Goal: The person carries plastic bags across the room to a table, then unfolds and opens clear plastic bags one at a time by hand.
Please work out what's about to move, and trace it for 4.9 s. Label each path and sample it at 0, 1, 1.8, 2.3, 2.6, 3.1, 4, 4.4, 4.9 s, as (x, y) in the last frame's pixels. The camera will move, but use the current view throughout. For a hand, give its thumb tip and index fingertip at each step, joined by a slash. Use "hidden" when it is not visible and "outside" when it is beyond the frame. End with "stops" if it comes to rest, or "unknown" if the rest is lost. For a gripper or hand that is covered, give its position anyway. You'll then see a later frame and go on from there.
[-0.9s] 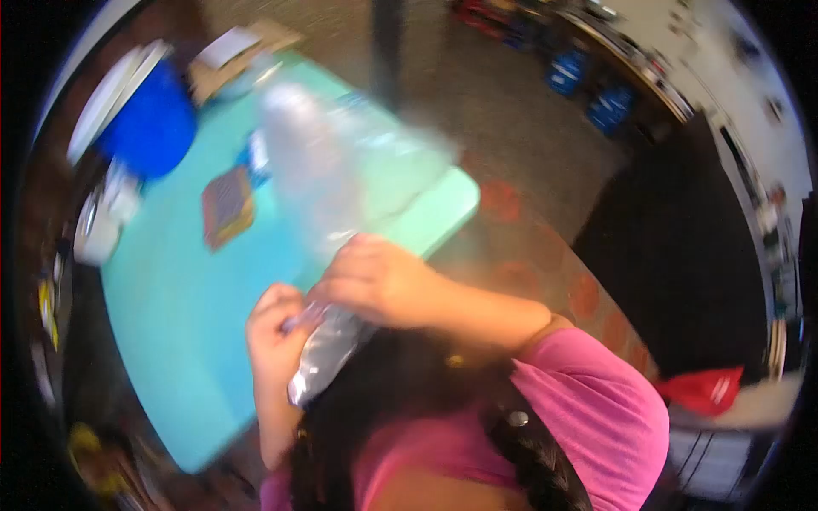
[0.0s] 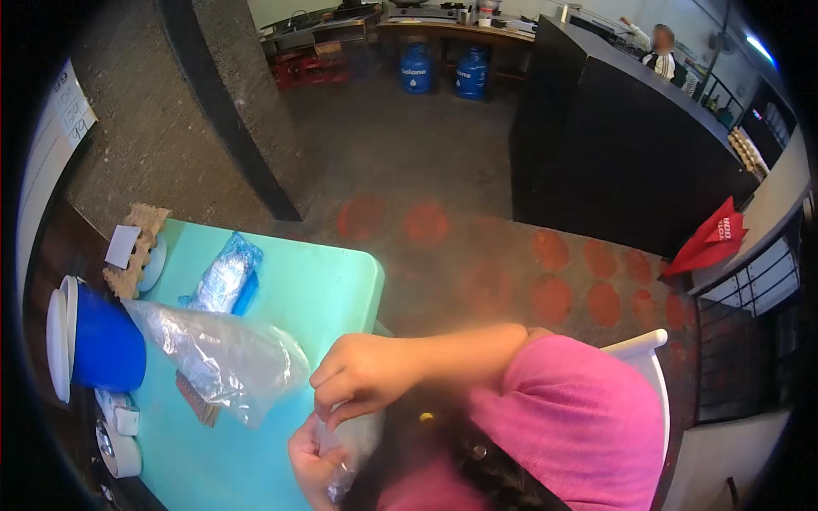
crumpled clear plastic bag: (348, 450) (341, 443) (330, 437) (330, 435) (331, 437) (332, 435) (332, 441) (331, 448) (334, 436)
left hand: (343, 448)/(325, 408) (325, 423)/(299, 414) (318, 453)/(303, 438) (322, 429)/(310, 428) (330, 428)/(307, 427) (314, 422)/(307, 433) (311, 431)/(311, 440) (301, 425)/(302, 438) (323, 445)/(309, 449)
right hand: (339, 426)/(335, 410) (325, 421)/(317, 413) (311, 407)/(301, 394) (332, 416)/(323, 403) (325, 414)/(315, 410) (319, 418)/(318, 397) (321, 422)/(318, 414) (322, 445)/(301, 430) (315, 414)/(315, 406)

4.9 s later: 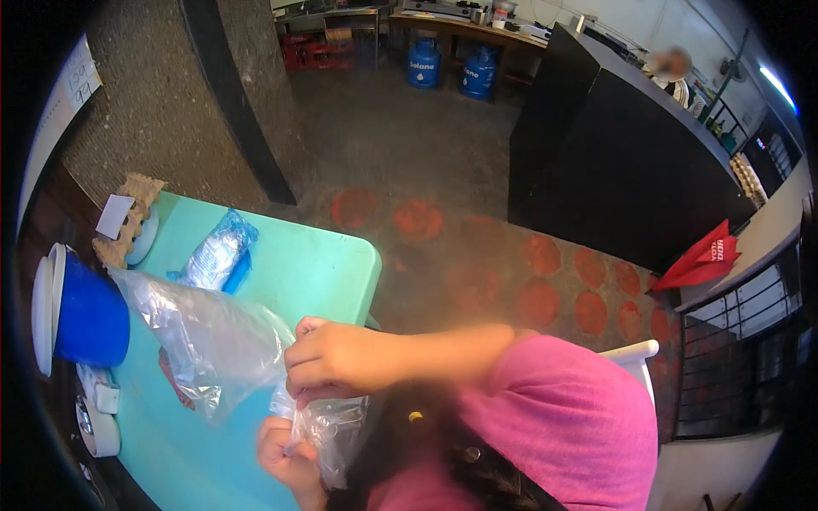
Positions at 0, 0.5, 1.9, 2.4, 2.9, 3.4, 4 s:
crumpled clear plastic bag: (327, 429) (335, 425) (339, 406) (336, 381) (318, 398) (350, 382) (333, 398)
left hand: (316, 438)/(298, 441) (308, 406)/(302, 406) (321, 374)/(313, 378) (317, 365)/(310, 375) (312, 363)/(298, 372) (348, 385)/(331, 382) (314, 414)/(324, 413)
right hand: (309, 405)/(310, 396) (326, 389)/(315, 386) (335, 387)/(331, 366) (339, 304)/(320, 300) (307, 349)/(284, 324) (321, 326)/(321, 322) (310, 355)/(307, 345)

